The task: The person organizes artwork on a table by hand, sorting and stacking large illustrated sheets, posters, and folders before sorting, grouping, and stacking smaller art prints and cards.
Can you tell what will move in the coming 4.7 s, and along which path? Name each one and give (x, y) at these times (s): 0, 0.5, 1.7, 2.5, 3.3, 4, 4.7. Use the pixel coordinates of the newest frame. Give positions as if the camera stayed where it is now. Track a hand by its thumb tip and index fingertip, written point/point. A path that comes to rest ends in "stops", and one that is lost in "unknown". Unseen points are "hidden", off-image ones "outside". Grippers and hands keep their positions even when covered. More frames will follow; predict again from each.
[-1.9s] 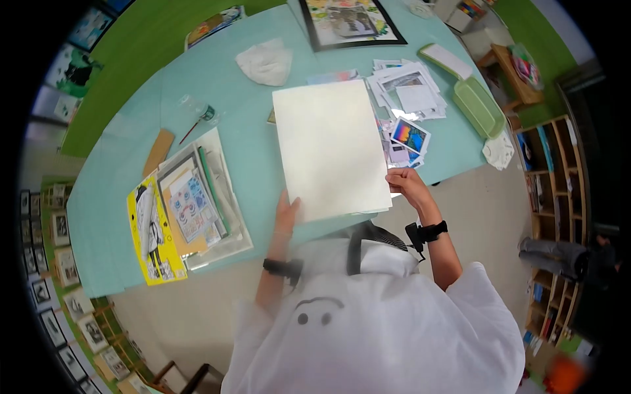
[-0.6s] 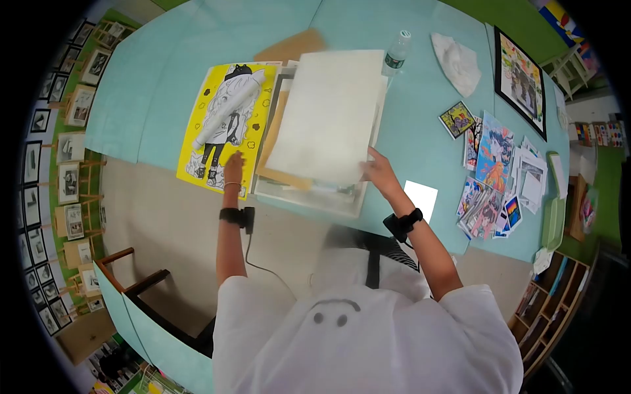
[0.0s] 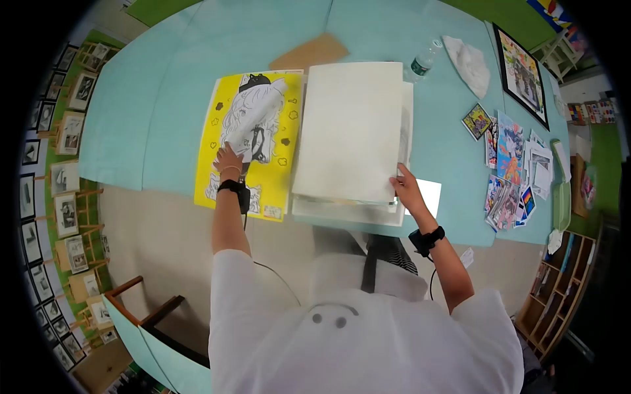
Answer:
stack of large white sheets: (350, 131) (247, 127) stops
rolled white paper: (256, 116) (187, 123) (288, 120) hidden hidden hidden hidden
left hand: (239, 156)/(226, 144) (196, 160)/(187, 159) (296, 161)/(279, 147) (464, 208)/(458, 198) (515, 207)/(505, 195) (502, 209)/(499, 198) (504, 208)/(506, 194)
right hand: (392, 179)/(395, 163) (273, 157)/(272, 146) (407, 259)/(403, 258) (511, 234)/(511, 234) (506, 211)/(513, 207) (514, 208)/(512, 197) (506, 211)/(509, 194)

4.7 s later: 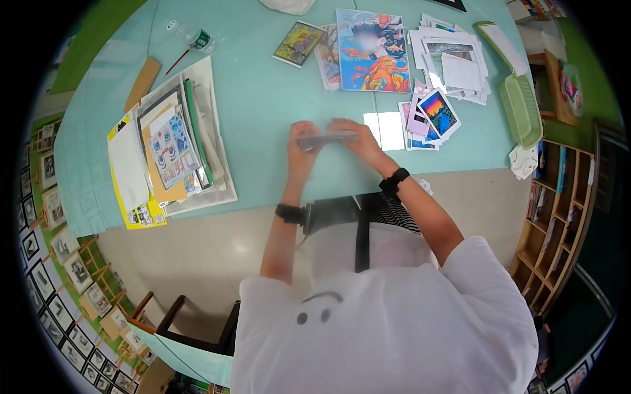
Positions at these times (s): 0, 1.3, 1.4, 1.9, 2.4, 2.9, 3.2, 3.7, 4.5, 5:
stack of pink illustrated cards: (325, 139) (324, 126) (323, 123) (331, 118) (322, 129) (308, 134) (254, 148) (251, 151) (258, 154) (258, 154)
stack of sunset postcards: (438, 115) (438, 115) (438, 115) (438, 115) (438, 115) (438, 115) (438, 115) (438, 115) (450, 130) (444, 130)
lilac card of black hairpins: (419, 115) (419, 115) (419, 115) (419, 115) (419, 115) (419, 115) (419, 115) (419, 115) (420, 109) (374, 120)
left hand: (325, 144)/(315, 125) (313, 113)/(315, 112) (314, 113)/(316, 113) (309, 111)/(315, 110) (300, 118)/(307, 113) (292, 139)/(286, 135) (244, 156)/(240, 163) (248, 164)/(236, 162) (427, 132)/(415, 104) (380, 133)/(377, 130)
right hand: (340, 146)/(334, 120) (333, 135)/(330, 121) (333, 137)/(331, 122) (332, 131)/(335, 114) (321, 138)/(320, 123) (303, 143)/(306, 140) (260, 159)/(265, 154) (343, 137)/(350, 134) (458, 136)/(460, 134) (452, 138)/(455, 139)

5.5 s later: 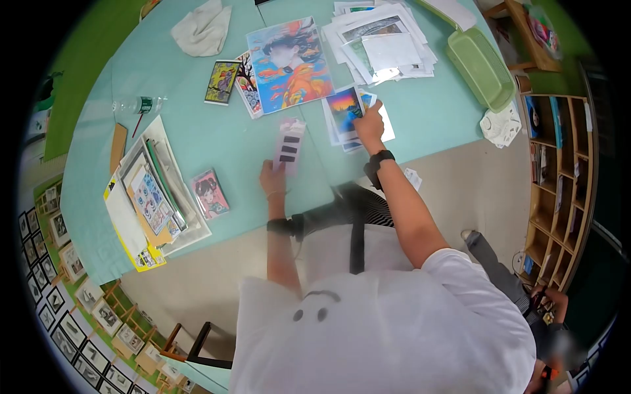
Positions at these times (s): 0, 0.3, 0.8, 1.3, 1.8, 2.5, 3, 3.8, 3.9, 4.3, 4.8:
stack of sunset postcards: (346, 113) (374, 121) (352, 121) (362, 124) (356, 125) (357, 133) (344, 134) (231, 182) (231, 182) (237, 181) (237, 181)
lilac card of black hairpins: (289, 148) (273, 153) stops
left hand: (284, 164)/(275, 163) (260, 165)/(247, 161) (349, 128)/(336, 127) (365, 138)/(349, 130) (358, 136)/(352, 133) (344, 139)/(348, 127) (332, 140)/(328, 132) (219, 196)/(186, 190) (218, 197)/(186, 191) (220, 195)/(188, 191) (210, 192)/(178, 192)
right hand: (358, 120)/(373, 103) (381, 131)/(384, 126) (361, 130)/(369, 121) (370, 135)/(381, 121) (368, 133)/(376, 119) (361, 138)/(360, 121) (341, 142)/(343, 138) (228, 187)/(235, 183) (228, 188)/(236, 184) (294, 107)/(294, 112) (325, 95)/(323, 94)

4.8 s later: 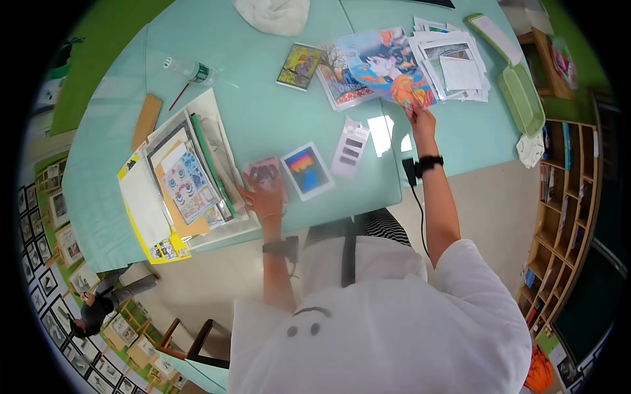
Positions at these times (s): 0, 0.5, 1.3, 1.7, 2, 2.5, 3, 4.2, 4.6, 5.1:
blue girl and goldfish poster: (385, 67) (281, 164) (183, 186) stops
stack of colorful tree prints: (341, 79) (341, 79) (343, 73) (343, 71) (342, 69) (300, 111) (316, 156) (288, 156) (294, 159) (284, 163)
left hand: (280, 180)/(241, 175) (288, 188)/(266, 174) (181, 208)/(170, 200) (175, 228)/(161, 217) (190, 208)/(175, 194) (237, 165)/(251, 153) (272, 179)/(243, 168) (271, 188)/(239, 166) (279, 184)/(248, 163) (261, 187)/(235, 166)
right hand: (416, 102)/(412, 101) (336, 191)/(330, 178) (357, 99)/(374, 89) (353, 90)/(372, 85) (350, 88)/(366, 85) (334, 133)/(335, 121) (335, 178)/(335, 175) (301, 178)/(308, 167) (307, 183)/(315, 171) (297, 188)/(301, 175)

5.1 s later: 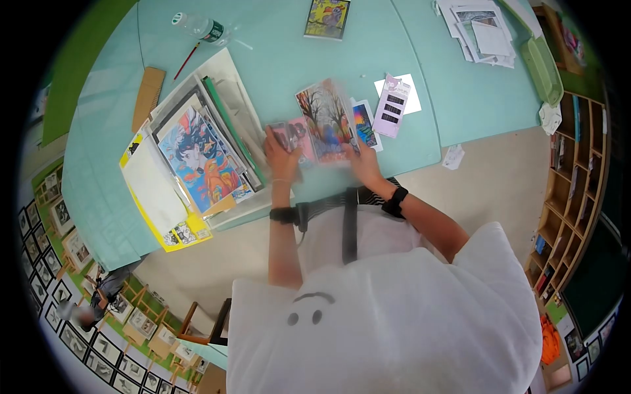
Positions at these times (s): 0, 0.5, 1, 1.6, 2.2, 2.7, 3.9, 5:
stack of pink illustrated cards: (291, 140) (284, 140) (288, 144) (280, 145) (278, 144) (269, 144) (277, 142) (269, 142)
stack of colorful tree prints: (327, 120) (323, 116) (326, 112) (325, 113) (315, 119) (302, 124) (320, 74) (294, 70)
left hand: (299, 149)/(266, 127) (304, 146)/(270, 129) (307, 162)/(286, 136) (304, 164)/(290, 140) (288, 162)/(271, 147) (290, 160)/(269, 146) (287, 158)/(263, 146) (267, 165)/(253, 156)
right hand: (346, 146)/(348, 133) (348, 139)/(346, 135) (350, 133)/(349, 124) (346, 130)/(345, 122) (335, 144)/(337, 136) (326, 141)/(325, 130) (336, 93)/(335, 93) (285, 154)/(288, 148)

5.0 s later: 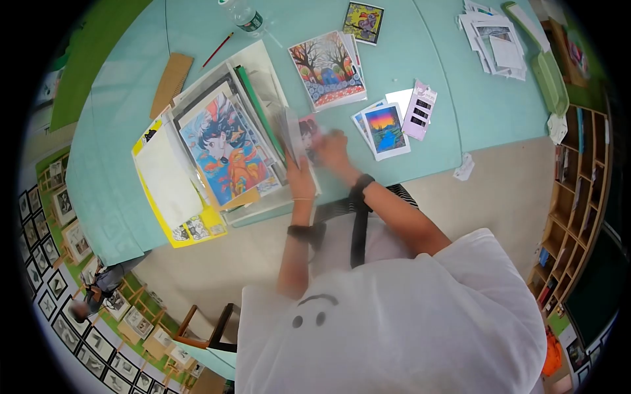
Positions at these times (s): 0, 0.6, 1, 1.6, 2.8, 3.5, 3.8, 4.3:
stack of pink illustrated cards: (300, 136) (297, 137) (297, 136) (310, 136) (341, 141) (351, 157) (363, 185) (369, 197)
left hand: (303, 155)/(288, 146) (303, 156)/(290, 148) (304, 155)/(287, 149) (323, 157)/(302, 143) (319, 148)/(305, 136) (342, 162)/(327, 139) (358, 190)/(349, 164) (362, 203)/(352, 173)
right hand: (318, 148)/(320, 143) (314, 150)/(318, 134) (311, 149)/(314, 135) (333, 136)/(326, 137) (355, 147)/(357, 137) (356, 175)/(366, 169) (361, 201)/(359, 195) (365, 208)/(362, 200)

